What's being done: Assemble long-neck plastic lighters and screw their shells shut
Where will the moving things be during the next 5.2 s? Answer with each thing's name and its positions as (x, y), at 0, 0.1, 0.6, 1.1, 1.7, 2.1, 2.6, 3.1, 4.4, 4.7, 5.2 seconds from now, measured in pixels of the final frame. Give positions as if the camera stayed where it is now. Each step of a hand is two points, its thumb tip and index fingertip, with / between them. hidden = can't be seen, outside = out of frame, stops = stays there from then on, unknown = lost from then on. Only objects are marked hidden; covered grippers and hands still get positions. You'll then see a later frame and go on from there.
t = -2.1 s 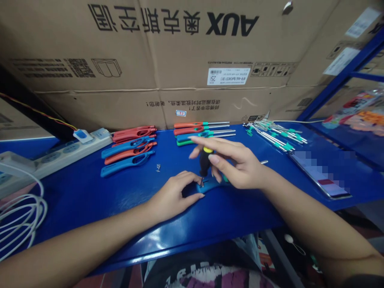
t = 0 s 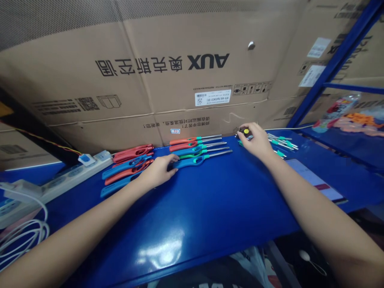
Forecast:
black and yellow screwdriver: (245, 133) (244, 135) hidden hidden hidden hidden hidden hidden (238, 149) stops
blue lighter shell cover half: (125, 166) (125, 166) (125, 166) (125, 166) (125, 166) (125, 166) (130, 164) (134, 161) (199, 183) (197, 177) (197, 182)
blue lighter shell base half: hidden hidden hidden hidden hidden hidden hidden hidden (199, 186) (198, 184) (204, 201)
left hand: (177, 169)/(180, 162) (178, 168)/(180, 162) (178, 167)/(179, 159) (181, 167)/(182, 154) (180, 167)/(180, 154) (181, 168)/(178, 153) (160, 158)/(157, 152) (126, 165)/(127, 159) (190, 194)/(193, 180) (190, 193)/(189, 182) (192, 194)/(193, 183)
right hand: (240, 133)/(239, 130) (238, 135)/(237, 134) (228, 150)/(223, 141) (218, 155)/(216, 145) (217, 155)/(217, 152) (218, 155)/(215, 151) (221, 153)/(217, 150) (221, 152)/(216, 151) (212, 191)/(214, 184) (211, 169)/(215, 171) (211, 193)/(221, 185)

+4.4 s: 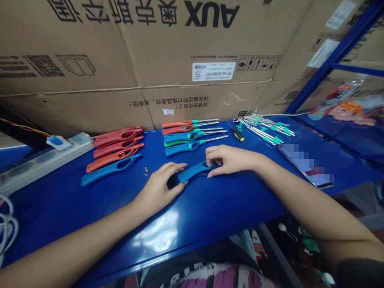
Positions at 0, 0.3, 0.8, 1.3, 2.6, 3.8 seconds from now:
blue lighter shell cover half: (196, 170) (194, 163) (194, 168) (190, 164) stops
blue lighter shell base half: (196, 173) (195, 171) (201, 187) (206, 183) (192, 179) (192, 179)
left hand: (186, 181)/(189, 167) (185, 179)/(185, 169) (188, 181)/(189, 169) (192, 195)/(197, 182) (189, 188)/(192, 176) (179, 176)/(177, 159)
right hand: (209, 178)/(211, 171) (210, 155)/(213, 156) (208, 180)/(218, 172) (252, 125)/(251, 122) (257, 133)/(255, 130) (200, 170)/(201, 169)

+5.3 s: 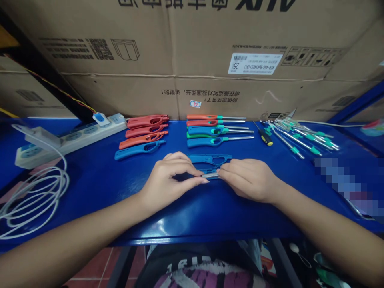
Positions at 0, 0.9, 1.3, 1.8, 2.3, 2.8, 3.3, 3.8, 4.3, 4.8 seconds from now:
blue lighter shell base half: (209, 170) (209, 170) (209, 170) (215, 174) (218, 172) (218, 173) (219, 174) (217, 176) (214, 173) (214, 173)
metal neck tube with green tip and wires: (215, 174) (233, 163) (239, 158) (243, 164) (248, 166) (249, 169) (249, 170) (248, 171) (238, 171) (236, 172)
left hand: (207, 183)/(203, 178) (204, 172)/(207, 167) (204, 169)/(208, 174) (206, 170)/(209, 165) (213, 170)/(214, 169) (213, 172)/(213, 172) (212, 175)/(214, 172) (208, 186)/(215, 172) (202, 181)/(209, 170) (202, 181)/(209, 172)
right hand: (224, 176)/(218, 174) (222, 170)/(245, 171) (229, 160)/(253, 164) (232, 170)/(254, 168) (238, 174)/(259, 172) (237, 177)/(258, 175) (236, 178)/(258, 176) (236, 179)/(257, 176) (237, 170)/(252, 176) (241, 173)/(246, 176)

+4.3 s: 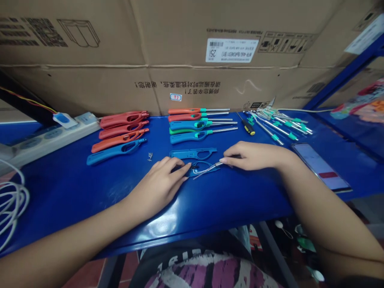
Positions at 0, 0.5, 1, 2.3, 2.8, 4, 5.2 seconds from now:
metal neck tube with green tip and wires: (222, 163) (222, 165) (222, 166) (216, 166) (214, 166) (208, 169) (208, 171)
left hand: (186, 178)/(193, 166) (186, 178)/(194, 168) (186, 177)/(195, 169) (185, 175)/(194, 168) (184, 178)/(189, 168) (181, 180)/(196, 175) (181, 180)/(194, 177)
right hand: (221, 163)/(236, 167) (225, 165)/(230, 167) (225, 166)/(233, 170) (210, 168)/(222, 165) (209, 171)/(205, 169) (206, 168)/(205, 169) (209, 176)/(206, 175)

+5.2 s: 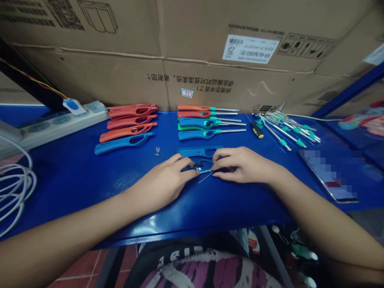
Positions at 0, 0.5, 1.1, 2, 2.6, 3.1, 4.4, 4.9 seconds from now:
metal neck tube with green tip and wires: (214, 170) (231, 162) stops
small green plastic trigger: hidden hidden (268, 120) (204, 166) (202, 166) stops
left hand: (189, 177)/(202, 175) (188, 174)/(201, 173) (191, 174)/(202, 171) (192, 175)/(201, 165) (192, 176)/(199, 166) (192, 176)/(199, 166) (195, 169)/(202, 166) (193, 168)/(201, 161)
right hand: (217, 175)/(213, 174) (263, 124)/(254, 117) (256, 122)/(256, 124) (213, 166)/(212, 168) (213, 167)/(212, 170) (214, 166)/(212, 171) (209, 173)/(201, 163) (230, 149)/(229, 150)

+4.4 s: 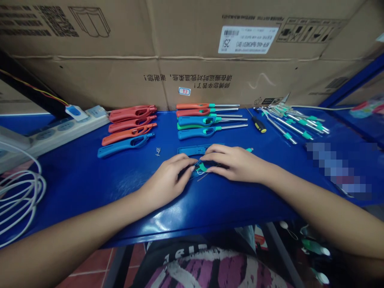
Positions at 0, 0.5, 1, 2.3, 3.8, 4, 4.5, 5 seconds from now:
metal neck tube with green tip and wires: (229, 158) (229, 158) (222, 163) (219, 166) (240, 163) stops
left hand: (195, 168)/(203, 165) (193, 166)/(201, 160) (193, 177)/(205, 166) (191, 178)/(201, 174) (189, 174)/(203, 171) stops
right hand: (209, 171)/(201, 162) (230, 146)/(229, 147) (221, 164)/(227, 163) (217, 167)/(216, 168) (274, 116)/(268, 110) (277, 118)/(273, 113) (267, 118)/(259, 113) (270, 117)/(264, 112)

